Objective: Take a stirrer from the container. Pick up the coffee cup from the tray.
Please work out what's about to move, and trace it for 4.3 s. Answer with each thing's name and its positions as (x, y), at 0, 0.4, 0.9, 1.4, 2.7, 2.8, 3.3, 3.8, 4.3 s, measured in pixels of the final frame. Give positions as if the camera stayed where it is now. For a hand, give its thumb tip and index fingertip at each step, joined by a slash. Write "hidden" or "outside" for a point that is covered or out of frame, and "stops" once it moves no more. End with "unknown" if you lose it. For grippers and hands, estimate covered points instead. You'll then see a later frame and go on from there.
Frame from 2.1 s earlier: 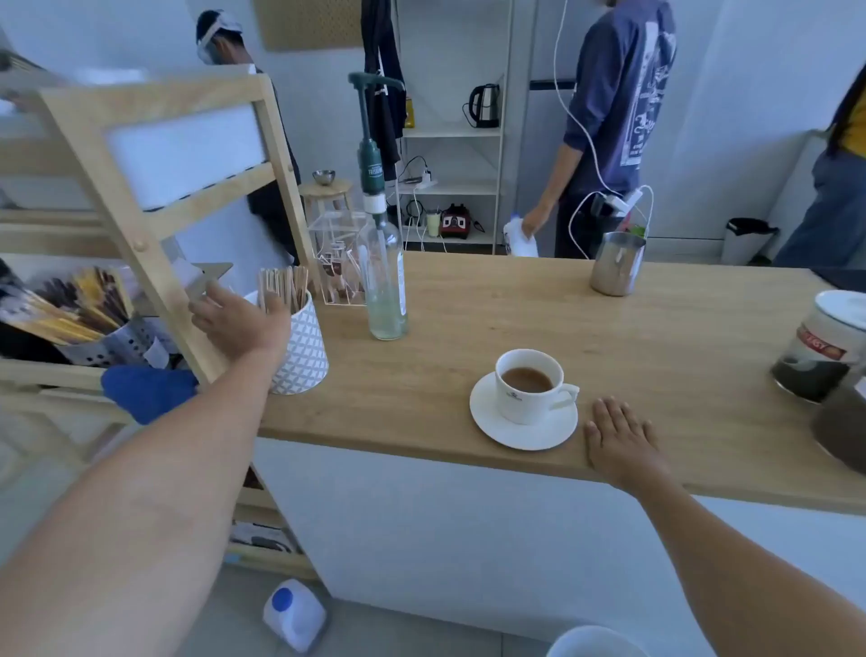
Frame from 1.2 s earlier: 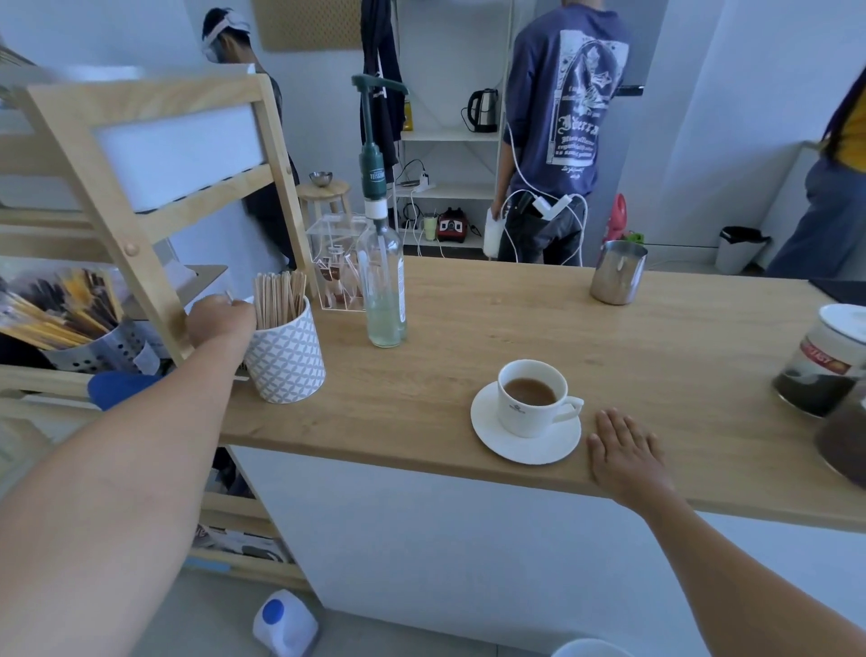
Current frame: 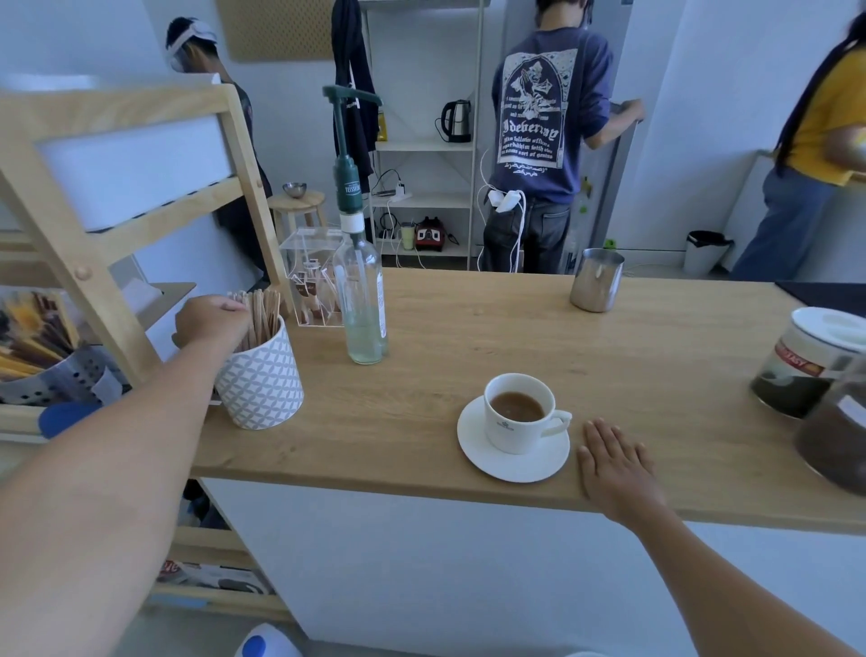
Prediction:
white coffee cup: (517, 413) (517, 413) (517, 413) (517, 413) (517, 413) (517, 413) (506, 405) (444, 359) (421, 353)
white saucer: (513, 443) (513, 443) (513, 443) (513, 443) (513, 443) (512, 445) (506, 435) (440, 384) (412, 376)
wooden stirrer: hidden hidden (270, 306) (398, 302) (391, 368) stops
left hand: (239, 316)/(252, 308) (257, 317)/(258, 323) (262, 303)/(264, 303) (395, 303)/(389, 310) (473, 384)/(460, 410) (491, 392)/(472, 419) (480, 389)/(461, 413) (420, 344)/(405, 367) (399, 340)/(385, 360)
right hand: (586, 446)/(590, 419) (586, 445)/(590, 418) (586, 445)/(591, 419) (584, 445)/(590, 419) (558, 404)/(565, 438) (549, 409)/(562, 445) (540, 393)/(549, 426) (476, 351)/(483, 379) (452, 347)/(455, 367)

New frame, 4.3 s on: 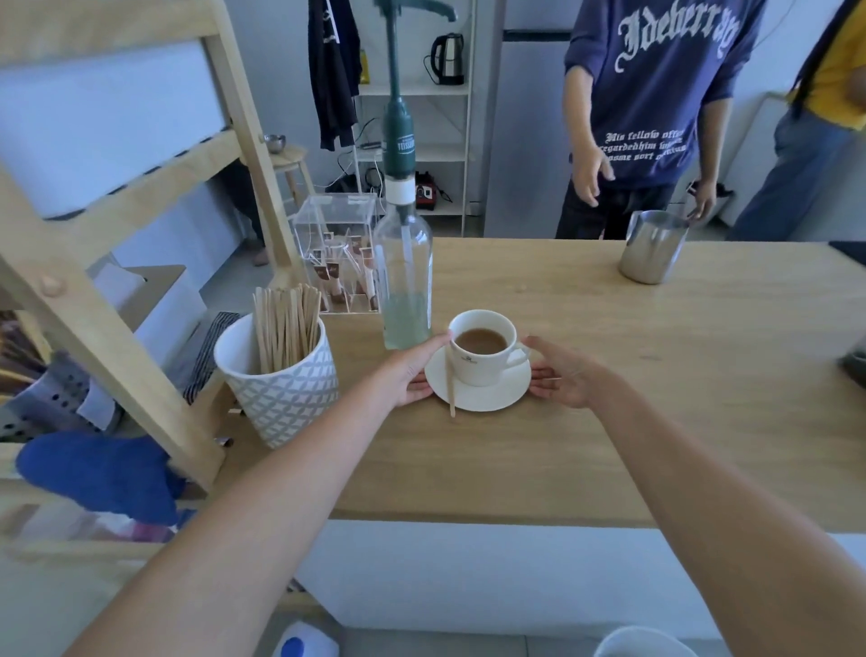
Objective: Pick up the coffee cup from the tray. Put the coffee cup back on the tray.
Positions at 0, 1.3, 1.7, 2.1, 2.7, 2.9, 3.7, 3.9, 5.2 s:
white coffee cup: (482, 348) (483, 315) (489, 181) (488, 139) (486, 102) (481, 93) (466, 111) (465, 108) (488, 319)
left hand: (456, 334)/(440, 358) (434, 257)/(453, 297) (437, 93)/(453, 169) outside/(415, 78) outside outside outside/(390, 18) outside (424, 286)/(455, 315)
right hand: (518, 339)/(523, 363) (524, 300)/(522, 324) (538, 157)/(535, 197) (538, 109)/(535, 149) (535, 71)/(535, 108) (532, 63)/(532, 99) (514, 99)/(513, 124) (514, 95)/(510, 120) (525, 305)/(528, 328)

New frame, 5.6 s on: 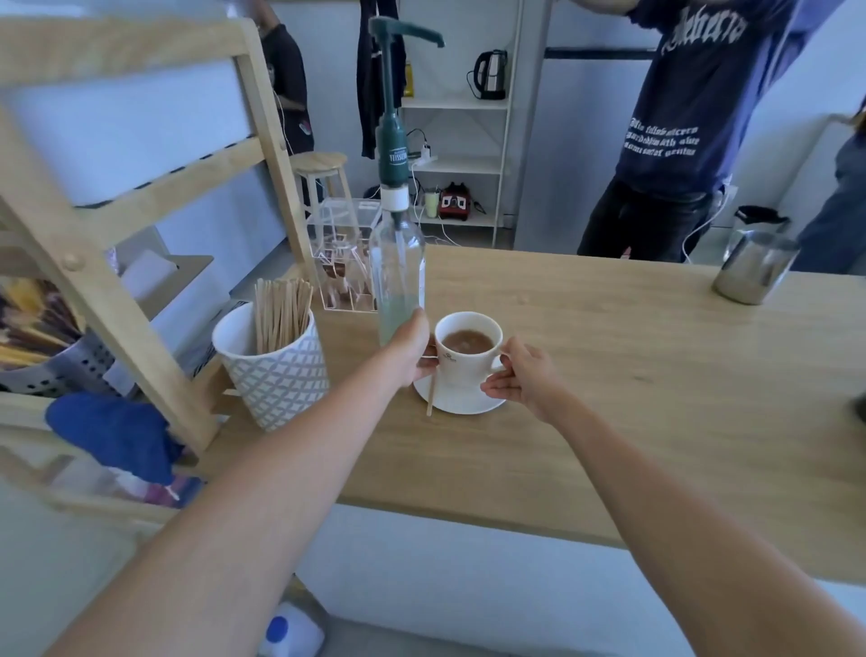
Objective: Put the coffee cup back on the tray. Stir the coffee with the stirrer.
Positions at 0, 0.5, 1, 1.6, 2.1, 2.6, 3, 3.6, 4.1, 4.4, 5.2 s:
wooden stirrer: (432, 389) (432, 389) (432, 389) (426, 364) (488, 335) (480, 329) (468, 324) (479, 335) (475, 326) (481, 327) (541, 334)
left hand: (420, 312)/(446, 336) (418, 310)/(436, 346) (391, 381)/(376, 361) stops
right hand: (503, 345)/(499, 362) (501, 347)/(501, 360) (462, 413)/(458, 390) (425, 387)/(425, 396) (525, 267)/(515, 283) (487, 267)/(483, 280) (484, 270)/(481, 283) (487, 272)/(482, 288) (492, 268)/(488, 281) (490, 270)/(488, 284) (588, 328)/(571, 331)

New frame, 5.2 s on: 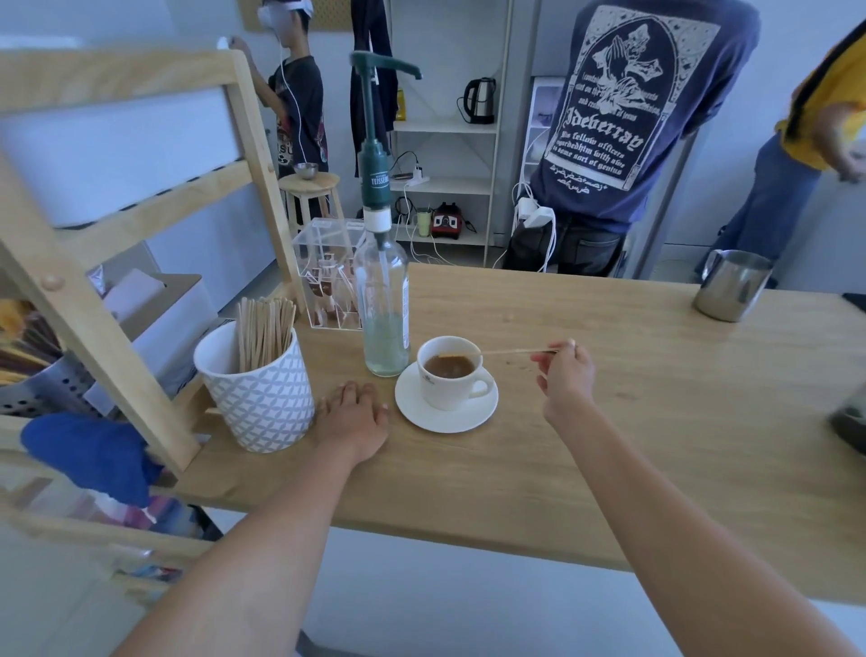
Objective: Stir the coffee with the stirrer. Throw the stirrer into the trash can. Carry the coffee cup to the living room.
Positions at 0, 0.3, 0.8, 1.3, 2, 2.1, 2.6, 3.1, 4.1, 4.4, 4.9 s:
wooden stirrer: (521, 351) (521, 359) (544, 398) (809, 616) outside outside hidden hidden hidden hidden hidden
left hand: (381, 399)/(367, 379) (381, 384)/(365, 369) (417, 415)/(409, 382) (562, 531)/(559, 483) (608, 575)/(597, 506) (610, 576)/(596, 505) (609, 576)/(600, 505) (547, 533)/(533, 474) (428, 338)/(402, 372) (434, 339)/(416, 374) (444, 351)/(429, 372)
right hand: (568, 344)/(551, 347) (569, 358)/(552, 360) (628, 429)/(607, 430) outside outside outside outside (724, 612)/(750, 563) (493, 373)/(499, 397) (475, 371)/(480, 401) (486, 379)/(486, 399)

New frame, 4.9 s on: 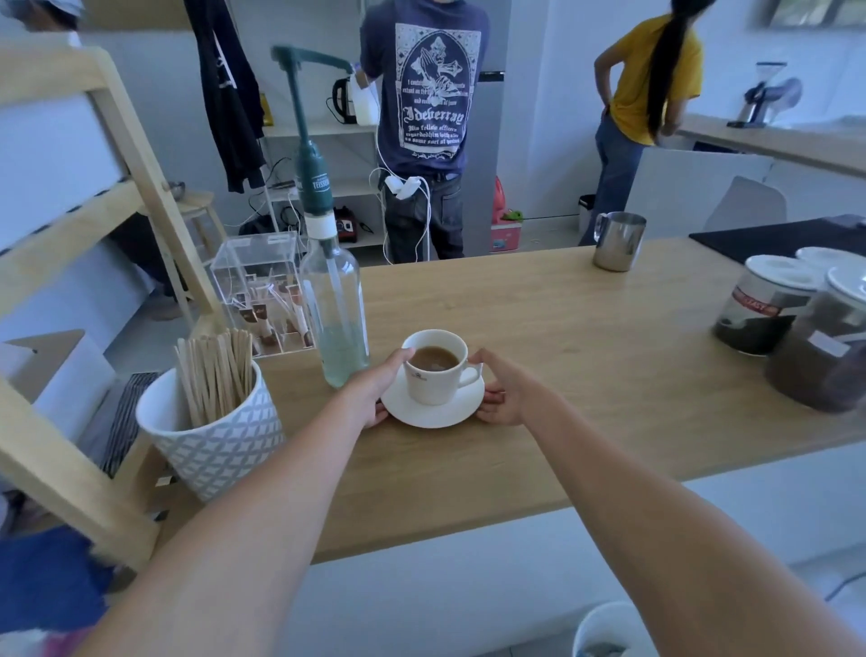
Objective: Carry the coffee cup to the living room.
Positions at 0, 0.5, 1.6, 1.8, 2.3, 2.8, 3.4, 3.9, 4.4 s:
white coffee cup: (434, 367) (541, 371) outside hidden hidden hidden hidden hidden hidden
white saucer: (432, 394) (532, 399) outside hidden hidden hidden hidden hidden hidden
left hand: (416, 348)/(400, 373) (528, 341)/(503, 366) outside unknown
right hand: (465, 365)/(467, 384) (573, 376)/(565, 393) unknown

